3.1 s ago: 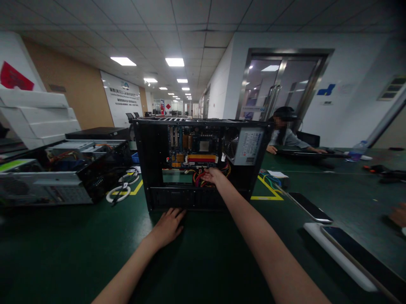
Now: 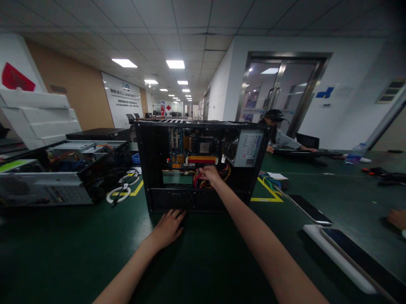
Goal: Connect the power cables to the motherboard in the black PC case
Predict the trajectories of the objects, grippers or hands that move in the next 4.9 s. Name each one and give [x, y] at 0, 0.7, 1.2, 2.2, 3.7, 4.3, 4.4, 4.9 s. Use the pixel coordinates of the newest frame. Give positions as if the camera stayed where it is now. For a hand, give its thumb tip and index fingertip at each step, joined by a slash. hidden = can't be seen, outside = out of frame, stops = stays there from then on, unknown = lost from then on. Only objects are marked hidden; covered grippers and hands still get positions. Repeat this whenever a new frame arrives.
multicolored power cable bundle: [200, 178] [200, 179] [200, 179] [200, 180] [218, 179] [218, 178] [217, 178] [199, 182]
right hand: [199, 169]/[201, 171] [205, 175]/[205, 173] [206, 173]/[204, 171] [206, 173]/[205, 172] [198, 193]/[197, 192] [199, 194]/[197, 193] [199, 194]/[197, 192] [194, 181]/[195, 184]

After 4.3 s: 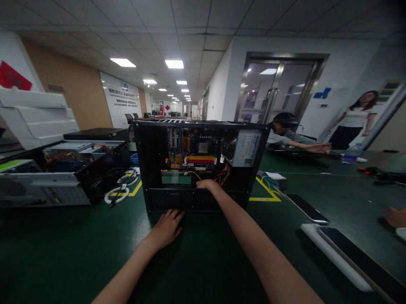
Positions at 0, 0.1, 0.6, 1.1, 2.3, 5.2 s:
multicolored power cable bundle: [216, 178] [216, 178] [197, 182] [200, 179] [199, 179] hidden
right hand: [198, 194]/[196, 193] [198, 194]/[196, 192] [193, 181]/[194, 184] [199, 175]/[198, 173] [204, 173]/[203, 171] unknown

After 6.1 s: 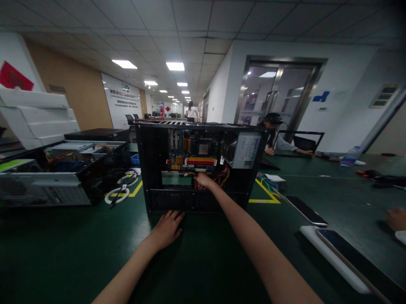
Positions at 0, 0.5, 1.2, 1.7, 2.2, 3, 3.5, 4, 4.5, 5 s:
multicolored power cable bundle: [199, 182] [199, 181] [199, 181] [199, 181] [199, 181] [206, 180] [215, 180] stops
right hand: [195, 179]/[194, 184] [203, 175]/[202, 174] [204, 175]/[203, 173] [203, 174]/[203, 172] [203, 173]/[203, 172] [203, 173]/[201, 173] [196, 191]/[194, 191] [198, 195]/[196, 196] [199, 196]/[198, 196] [195, 189]/[195, 189]

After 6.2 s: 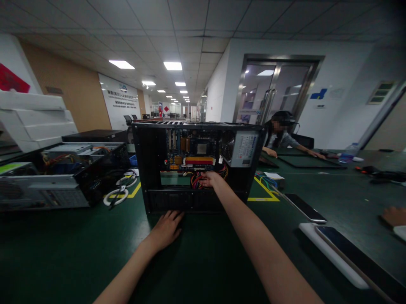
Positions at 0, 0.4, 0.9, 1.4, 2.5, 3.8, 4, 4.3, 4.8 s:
multicolored power cable bundle: [197, 180] [198, 180] [198, 180] [198, 180] [215, 179] [216, 179] [209, 180] [199, 182] [198, 181]
right hand: [201, 174]/[200, 175] [202, 173]/[202, 174] [202, 173]/[202, 174] [203, 173]/[202, 174] [196, 187]/[195, 188] [197, 195]/[196, 194] unknown

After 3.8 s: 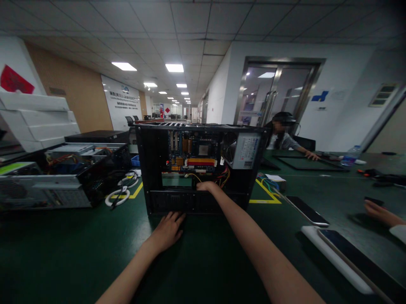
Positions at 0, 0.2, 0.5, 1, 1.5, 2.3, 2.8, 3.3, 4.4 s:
multicolored power cable bundle: [217, 181] [210, 182] [200, 183] [199, 182] [200, 182] [199, 182] [199, 181] [206, 181] [217, 181]

